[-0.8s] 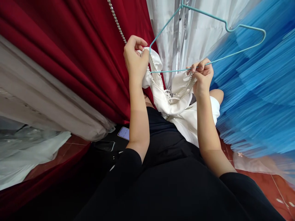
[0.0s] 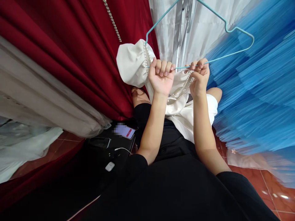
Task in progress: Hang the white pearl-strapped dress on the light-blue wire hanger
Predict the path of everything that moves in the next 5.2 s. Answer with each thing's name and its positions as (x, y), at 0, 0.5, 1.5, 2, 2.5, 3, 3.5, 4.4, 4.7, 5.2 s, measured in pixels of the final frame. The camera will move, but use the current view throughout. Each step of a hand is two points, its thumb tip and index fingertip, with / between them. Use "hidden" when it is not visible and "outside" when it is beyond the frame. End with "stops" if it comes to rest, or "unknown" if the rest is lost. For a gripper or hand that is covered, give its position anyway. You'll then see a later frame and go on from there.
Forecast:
light-blue wire hanger: (188, 37) (184, 34) (182, 35) (182, 33) (183, 34) (182, 35) (181, 34) (186, 35) (186, 35) (181, 33)
white pearl-strapped dress: (180, 107) (181, 103) (183, 103) (184, 102) (183, 103) (182, 104) (181, 105) (180, 105) stops
left hand: (158, 50)/(163, 69) (146, 47)/(159, 69) (143, 47)/(154, 68) (144, 46)/(156, 67) (143, 51)/(153, 68) (141, 50)/(151, 67) (143, 50)/(150, 67) (147, 49)/(147, 49) (145, 44)/(145, 34) (121, 63)/(119, 59)
right hand: (191, 68)/(198, 68) (231, 56)/(233, 58) (235, 58)/(235, 56) (246, 46)/(246, 42) unknown

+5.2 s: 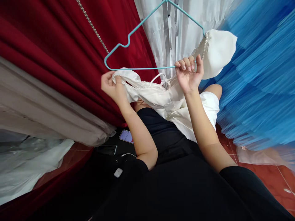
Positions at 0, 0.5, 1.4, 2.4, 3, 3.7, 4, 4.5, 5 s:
light-blue wire hanger: (167, 39) (165, 37) (161, 40) (170, 40) (172, 38) (171, 39) (164, 39) stops
white pearl-strapped dress: (175, 106) (178, 108) (182, 108) (180, 113) (176, 113) (177, 110) (178, 105) (178, 105) (177, 107)
left hand: (117, 74)/(114, 70) (149, 65)/(152, 63) (141, 65)/(144, 73) (130, 77)/(132, 74) (122, 36)/(124, 19) (143, 61)/(151, 70) (132, 56)/(144, 70) (131, 54)/(145, 70) (135, 58)/(145, 72)
right hand: (203, 50)/(191, 69) (190, 48)/(185, 67) (227, 27)/(220, 33) (182, 69)/(178, 64) (179, 70)/(179, 68) (180, 72)/(178, 70) (234, 52)/(238, 45) (237, 45)/(238, 38) (204, 14)/(205, 13)

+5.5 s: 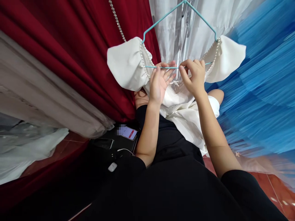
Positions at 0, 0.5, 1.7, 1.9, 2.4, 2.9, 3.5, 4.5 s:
white pearl-strapped dress: (179, 108) (177, 108) (184, 113) (185, 112) (187, 111) (187, 113) (183, 114) (179, 111)
right hand: (178, 67)/(179, 70) (178, 65)/(179, 70) (184, 65)/(182, 61) (213, 48)/(220, 32) (222, 45)/(216, 38) (215, 73)/(211, 72) (193, 60)/(192, 61) (192, 59)/(190, 63)

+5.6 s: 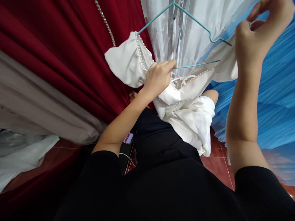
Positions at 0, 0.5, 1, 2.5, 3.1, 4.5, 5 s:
white pearl-strapped dress: (179, 106) (178, 107) (177, 108) (181, 110) (181, 109) (174, 111) (173, 110)
left hand: (173, 69)/(178, 71) (171, 68)/(174, 70) (156, 56)/(161, 48) (159, 68)/(163, 68) (151, 68)/(158, 66) (111, 40)/(101, 36) (110, 51)/(107, 42)
right hand: (251, 29)/(258, 23) (201, 22)/(200, 13) (174, 67)/(171, 66) (211, 53)/(209, 38) unknown

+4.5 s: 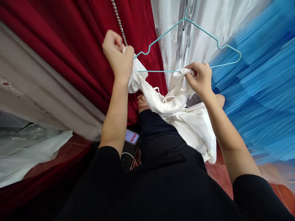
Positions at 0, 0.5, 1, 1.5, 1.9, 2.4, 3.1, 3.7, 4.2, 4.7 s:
light-blue wire hanger: (184, 49) (183, 49) (185, 49) (184, 50) (183, 49) (185, 49) (183, 47) (183, 48) (177, 49) (178, 50)
white pearl-strapped dress: (179, 115) (178, 113) (181, 113) (179, 114) (180, 115) (179, 115) (179, 115) (179, 116) (183, 109) (183, 113)
left hand: (126, 50)/(119, 47) (124, 59)/(123, 52) (158, 38)/(156, 42) (148, 67)/(143, 68) (149, 59)/(147, 63) unknown
right hand: (187, 74)/(184, 72) (186, 74)/(184, 73) (186, 75)/(186, 74) (185, 75)/(185, 74) (185, 75)/(185, 74) (184, 75)/(185, 74) (183, 75)/(183, 74) (182, 74)/(183, 74) (253, 54)/(262, 48) unknown

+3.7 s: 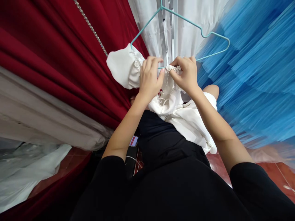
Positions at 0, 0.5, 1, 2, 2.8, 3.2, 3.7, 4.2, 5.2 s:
light-blue wire hanger: (166, 41) (161, 43) (161, 43) (167, 42) (167, 41) (165, 40) (159, 42) (161, 42) (167, 43)
white pearl-strapped dress: (174, 113) (177, 105) (177, 109) (172, 109) (174, 109) (179, 113) (181, 113) (183, 110) (179, 117)
left hand: (165, 70)/(165, 66) (158, 69)/(160, 73) (159, 70)/(161, 73) (138, 64)/(140, 51) (124, 76)/(125, 76) (153, 76)/(157, 71) (152, 75)/(156, 68) (152, 76)/(157, 69) (142, 86)/(145, 84)
right hand: (170, 69)/(171, 69) (239, 38)/(248, 30) unknown

